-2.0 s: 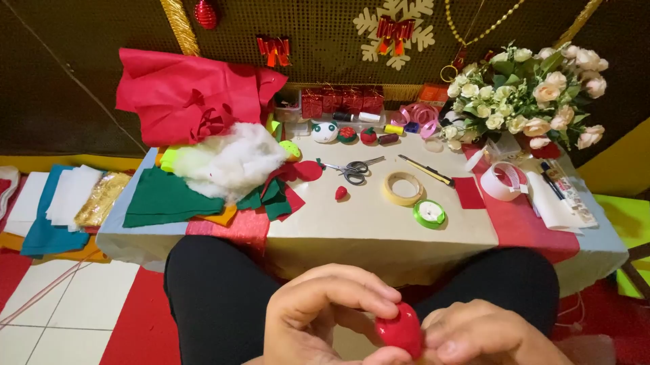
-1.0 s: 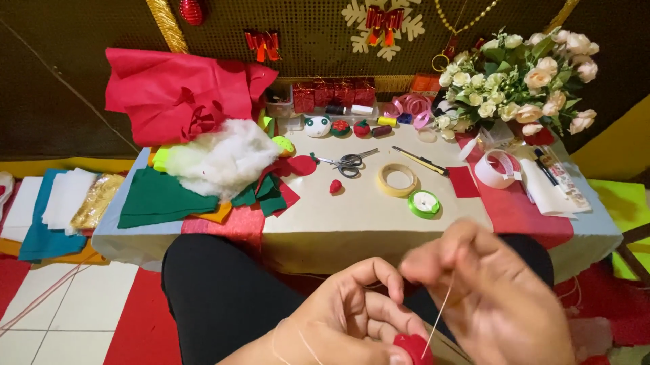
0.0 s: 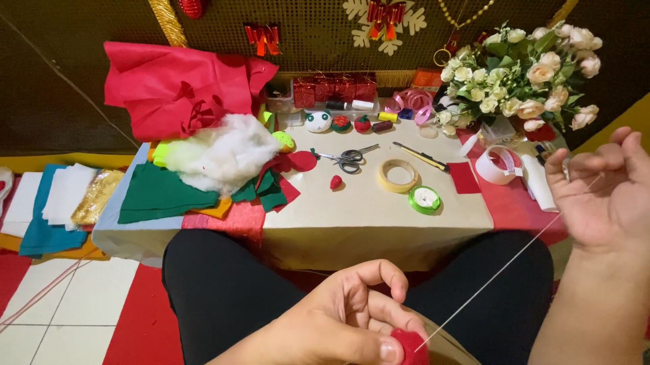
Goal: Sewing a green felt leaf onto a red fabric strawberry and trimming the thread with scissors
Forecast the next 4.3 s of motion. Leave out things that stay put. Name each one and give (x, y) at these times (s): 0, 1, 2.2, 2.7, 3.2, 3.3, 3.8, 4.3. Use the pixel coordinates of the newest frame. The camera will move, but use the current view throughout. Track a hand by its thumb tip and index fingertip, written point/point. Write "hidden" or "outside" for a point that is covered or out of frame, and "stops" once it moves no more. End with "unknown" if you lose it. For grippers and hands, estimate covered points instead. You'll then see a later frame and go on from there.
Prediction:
red fabric strawberry: (410, 348) (392, 316) (386, 325) (387, 325) (390, 331) stops
sewing needle with white thread: (567, 172) (581, 205) hidden hidden (411, 342) (413, 342) (416, 345) (417, 338)
left hand: (386, 349)/(395, 298) (382, 337)/(383, 292) (369, 350)/(369, 298) (373, 350)/(372, 300) (371, 349)/(378, 303) (371, 347)/(378, 304) (375, 352)/(382, 310) (378, 352)/(380, 308)
right hand: (636, 135)/(629, 135) outside unknown

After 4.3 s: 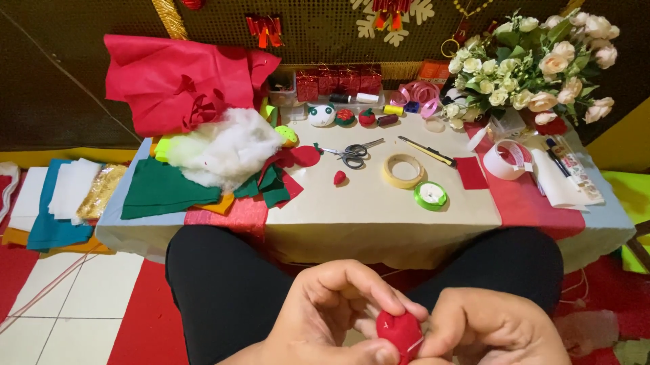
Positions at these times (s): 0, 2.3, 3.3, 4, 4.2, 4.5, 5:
red fabric strawberry: (400, 335) (397, 325) (398, 330) (404, 326) (413, 325) (412, 316) (405, 323)
sewing needle with white thread: (422, 339) hidden (448, 351) hidden hidden hidden hidden
left hand: (384, 355)/(386, 309) (381, 344)/(376, 302) (382, 352)/(376, 310) (396, 358)/(394, 317) (396, 345)/(401, 306) (400, 349)/(398, 292) (394, 344)/(390, 301)
right hand: outside/(443, 356) (513, 351)/(540, 322) (447, 342)/(442, 336) (433, 341)/(430, 322) (443, 344)/(432, 304) (434, 330)/(439, 305) (440, 342)/(431, 313)

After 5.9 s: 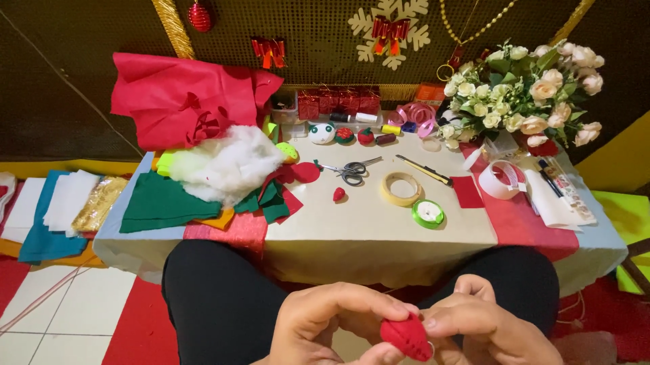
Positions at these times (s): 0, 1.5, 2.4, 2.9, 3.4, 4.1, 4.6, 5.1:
red fabric strawberry: (406, 336) (414, 326) (395, 355) (393, 351) (391, 339) (383, 331) (383, 330) (383, 337)
sewing needle with white thread: (427, 322) (540, 252) (601, 173) hidden hidden (413, 333) (411, 331) (400, 342)
left hand: (392, 352)/(394, 314) (396, 336)/(410, 311) (379, 355)/(399, 350) (380, 349)/(398, 349) (379, 351)/(391, 316) (378, 353)/(360, 318) (382, 348)/(358, 323) (383, 347)/(350, 325)
right hand: (430, 343)/(432, 326) (530, 264)/(519, 258) outside unknown

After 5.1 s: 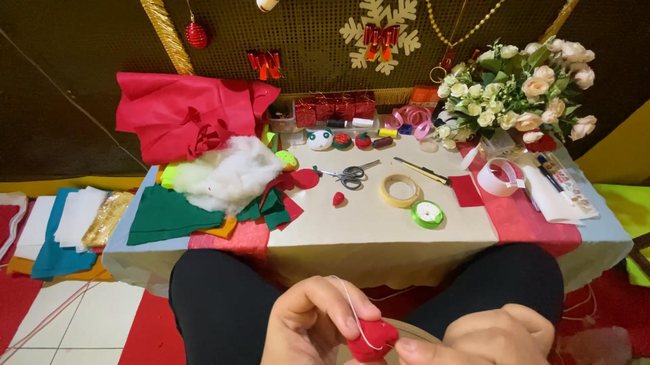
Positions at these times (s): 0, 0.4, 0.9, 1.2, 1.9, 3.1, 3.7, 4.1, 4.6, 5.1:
red fabric strawberry: (373, 340) (375, 343) (380, 350) (390, 356) (395, 345) (355, 326) (361, 325) (377, 337) (371, 321) (360, 309)
sewing needle with white thread: (393, 345) (393, 349) (398, 346) (400, 345) (409, 341) (589, 332) (565, 343) (542, 354) outside (451, 356)
left hand: (373, 349)/(341, 329) (371, 360)/(343, 327) (378, 362)/(353, 332) outside/(358, 341) (379, 363)/(380, 326) (349, 343)/(352, 305) (358, 339)/(357, 311) (382, 339)/(374, 335) (375, 332)/(362, 317) (360, 318)/(344, 302)
right hand: (413, 364)/(403, 346) (416, 358)/(413, 354) (409, 359)/outside outside (421, 334)/(406, 324) (624, 286)/(614, 281) (610, 302)/(577, 291) (404, 343)/(400, 328) outside/(421, 345) (476, 314)/(447, 314)

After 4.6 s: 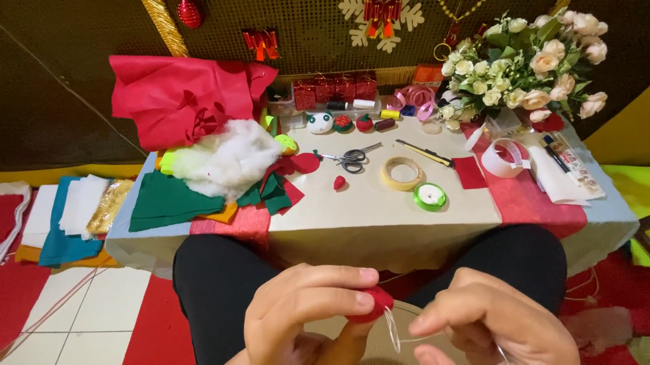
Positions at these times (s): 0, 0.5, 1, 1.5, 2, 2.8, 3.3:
red fabric strawberry: (372, 303) (360, 291) (360, 290) (360, 284) (370, 288) (366, 257) (362, 228)
sewing needle with white thread: (503, 354) (453, 337) (435, 333) (415, 330) (394, 326) (399, 274) (400, 236)
left hand: (375, 314)/(362, 299) (360, 300)/(344, 284) (359, 311)/(347, 284) (363, 299)/(349, 277) (368, 297)/(359, 284) (365, 270)/(361, 251) (364, 246)/(359, 220)
right hand: (418, 354)/(422, 327) (479, 296)/(449, 295) (487, 356)/(446, 339) (465, 363)/(437, 309) (398, 353)/(431, 264) (402, 285)/(394, 255) (448, 235)/(455, 232)

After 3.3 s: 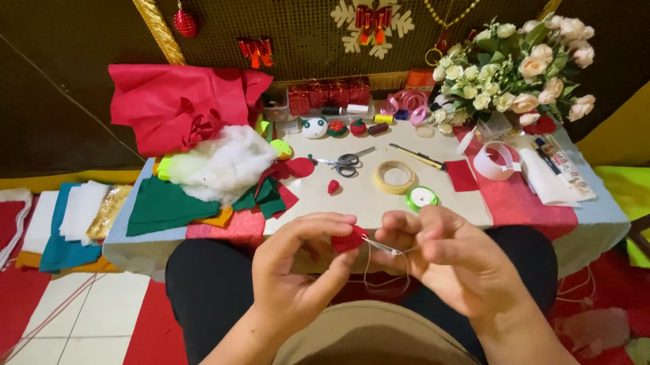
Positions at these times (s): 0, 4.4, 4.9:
red fabric strawberry: (347, 239) (347, 161) (348, 161)
left hand: (350, 256)/(344, 232) (338, 161)/(325, 168) (340, 163)/(327, 167)

